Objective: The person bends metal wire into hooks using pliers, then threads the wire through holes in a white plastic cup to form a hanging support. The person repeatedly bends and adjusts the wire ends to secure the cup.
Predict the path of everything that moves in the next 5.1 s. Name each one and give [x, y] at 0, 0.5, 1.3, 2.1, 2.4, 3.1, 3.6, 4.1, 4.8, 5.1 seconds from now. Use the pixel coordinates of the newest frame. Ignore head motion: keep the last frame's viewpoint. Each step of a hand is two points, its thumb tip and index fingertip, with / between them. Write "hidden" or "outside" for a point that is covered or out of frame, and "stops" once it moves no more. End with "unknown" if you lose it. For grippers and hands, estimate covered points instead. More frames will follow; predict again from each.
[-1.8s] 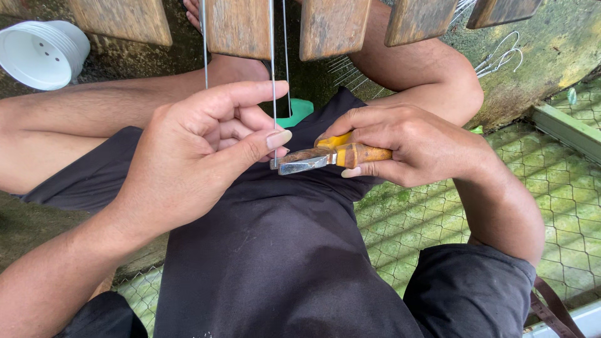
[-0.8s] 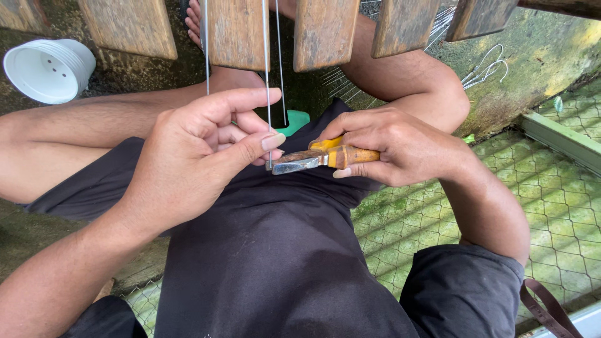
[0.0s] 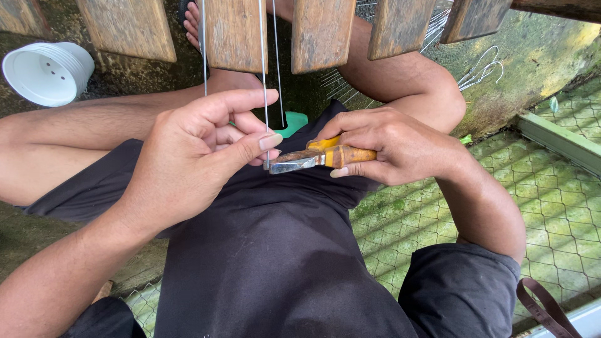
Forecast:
yellow-handled pliers: [324, 157] [323, 156] [322, 155] [323, 155] [322, 154] [317, 149] [314, 147] [316, 144] [312, 168] [306, 163]
three-strand metal wire hanger: [264, 70] [264, 68] [264, 66] [264, 65] [263, 65] [262, 65] [258, 64] [253, 63] [237, 66] [236, 57]
left hand: [266, 139]/[274, 96] [267, 138]/[274, 94] [265, 139]/[274, 96] [266, 138]/[273, 97] [265, 137]/[272, 97] [264, 128]/[271, 99] [265, 130]/[270, 101] [258, 129]/[265, 99] [242, 126]/[250, 92] [238, 125]/[246, 91]
right hand: [337, 179]/[326, 159] [338, 178]/[331, 159] [338, 177]/[334, 159] [337, 176]/[332, 160] [336, 171]/[328, 155] [332, 157]/[326, 140] [323, 156]/[347, 140] [352, 137]/[361, 131] [328, 189]/[311, 189] [328, 179]/[313, 187]

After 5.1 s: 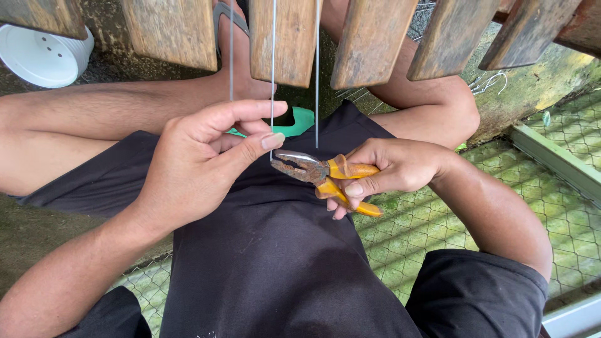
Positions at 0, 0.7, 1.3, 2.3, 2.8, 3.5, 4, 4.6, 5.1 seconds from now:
yellow-handled pliers: [325, 176] [322, 168] [319, 170] [319, 153] [320, 147] [341, 153] [312, 175] [312, 168] [311, 167]
three-strand metal wire hanger: [273, 70] [272, 61] [285, 64] [283, 64] [278, 59] [244, 74] [271, 76] [275, 75] [277, 77]
left hand: [268, 141]/[279, 106] [270, 138]/[277, 103] [273, 146]/[282, 117] [269, 140]/[278, 115] [269, 135]/[277, 110] [249, 165]/[259, 136] [268, 142]/[278, 117] stops
right hand: [348, 195]/[328, 198] [343, 186]/[327, 192] [341, 210]/[337, 197] [335, 176]/[337, 160] [335, 174]/[347, 156] [333, 181]/[333, 167] [318, 201]/[311, 194] [319, 195]/[330, 187] [315, 191]/[319, 182]

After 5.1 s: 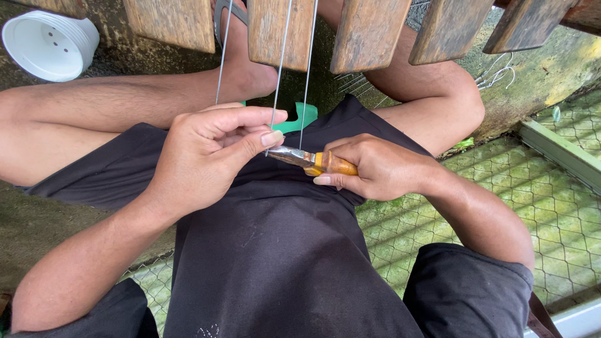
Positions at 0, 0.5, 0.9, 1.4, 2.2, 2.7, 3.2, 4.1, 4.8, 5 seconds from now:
yellow-handled pliers: [316, 162] [311, 157] [328, 163] [345, 145] [330, 123] [329, 128] [351, 104] [373, 122] [346, 183] [344, 184]
three-strand metal wire hanger: [280, 68] [287, 68] [266, 67] [263, 93] [269, 97] [260, 100] [263, 31] [285, 76] [302, 96] [300, 98]
left hand: [270, 136]/[281, 114] [274, 135]/[283, 114] [258, 141]/[270, 121] [247, 179]/[266, 162] [246, 168]/[262, 151] [248, 163]/[262, 142] [263, 120]/[266, 83] [284, 141]/[292, 130] [300, 147]/[308, 132] [301, 147]/[307, 131]
right hand: [320, 187]/[324, 178] [322, 178]/[327, 163] [334, 191]/[328, 175] [320, 191]/[316, 174] [314, 156]/[300, 143] [305, 171]/[304, 167] [318, 125]/[314, 118] [347, 140]/[348, 131] [357, 208]/[351, 187] [357, 209]/[351, 189]

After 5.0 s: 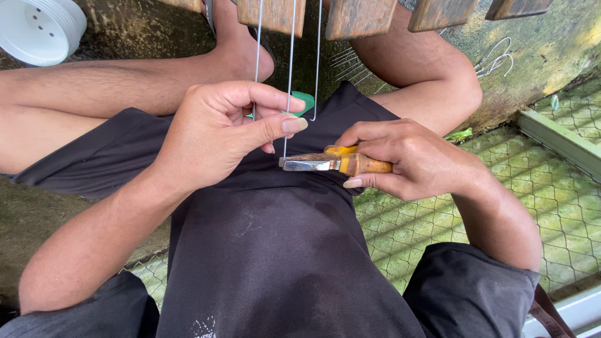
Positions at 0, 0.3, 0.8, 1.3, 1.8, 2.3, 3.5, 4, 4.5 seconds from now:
yellow-handled pliers: [339, 163] [338, 162] [337, 160] [336, 158] [332, 161] [335, 155] [319, 165] [317, 157] [316, 158]
three-strand metal wire hanger: [290, 68] [291, 66] [290, 61] [288, 62] [293, 63] [285, 61] [268, 56] [272, 51] [270, 51]
left hand: [292, 121]/[298, 105] [292, 120]/[298, 104] [292, 120]/[298, 105] [290, 123]/[295, 111] [291, 129]/[296, 119] [288, 121]/[293, 112] [269, 119]/[276, 112] [269, 126]/[277, 117] [269, 128]/[275, 119]
right hand: [352, 188]/[346, 169] [352, 188]/[357, 169] [351, 188]/[357, 167] [352, 180]/[348, 161] [347, 173]/[346, 152] [355, 163]/[373, 149] [343, 187]/[330, 197] [342, 176]/[332, 190] [342, 175]/[337, 190]

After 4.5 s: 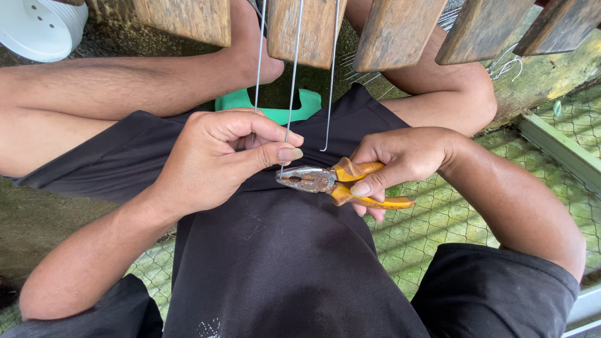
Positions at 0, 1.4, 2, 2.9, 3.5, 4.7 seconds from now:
yellow-handled pliers: [334, 181] [330, 169] [340, 183] outside outside outside
three-strand metal wire hanger: [295, 73] [288, 75] [269, 74] [285, 9] outside outside
left hand: [289, 151]/[295, 141] [287, 150]/[291, 141] [262, 166]/[269, 159] [269, 148]/[277, 145] [300, 122]/[307, 110] [294, 103]/[288, 71]
right hand: [357, 196]/[349, 207] [340, 200]/[354, 178] [351, 212]/[366, 198] [461, 26]/[510, 6] [406, 78]/[433, 74] [303, 150]/[303, 145]

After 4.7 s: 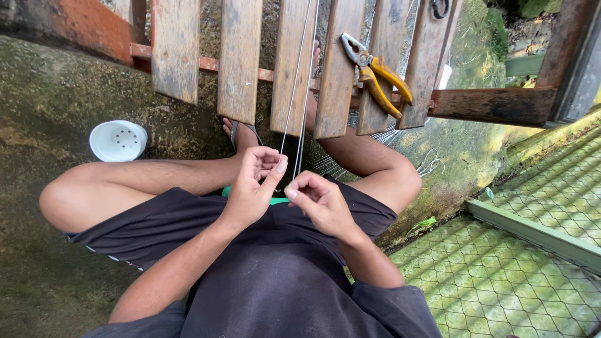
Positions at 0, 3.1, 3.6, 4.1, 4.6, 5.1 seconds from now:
three-strand metal wire hanger: [296, 80] [278, 81] [307, 87] [297, 96] [302, 68] [301, 75]
right hand: [291, 193]/[290, 192] [329, 232]/[324, 231] [314, 221]/[318, 212] [319, 203]/[316, 195] [319, 198]/[318, 190] [316, 202]/[313, 194]

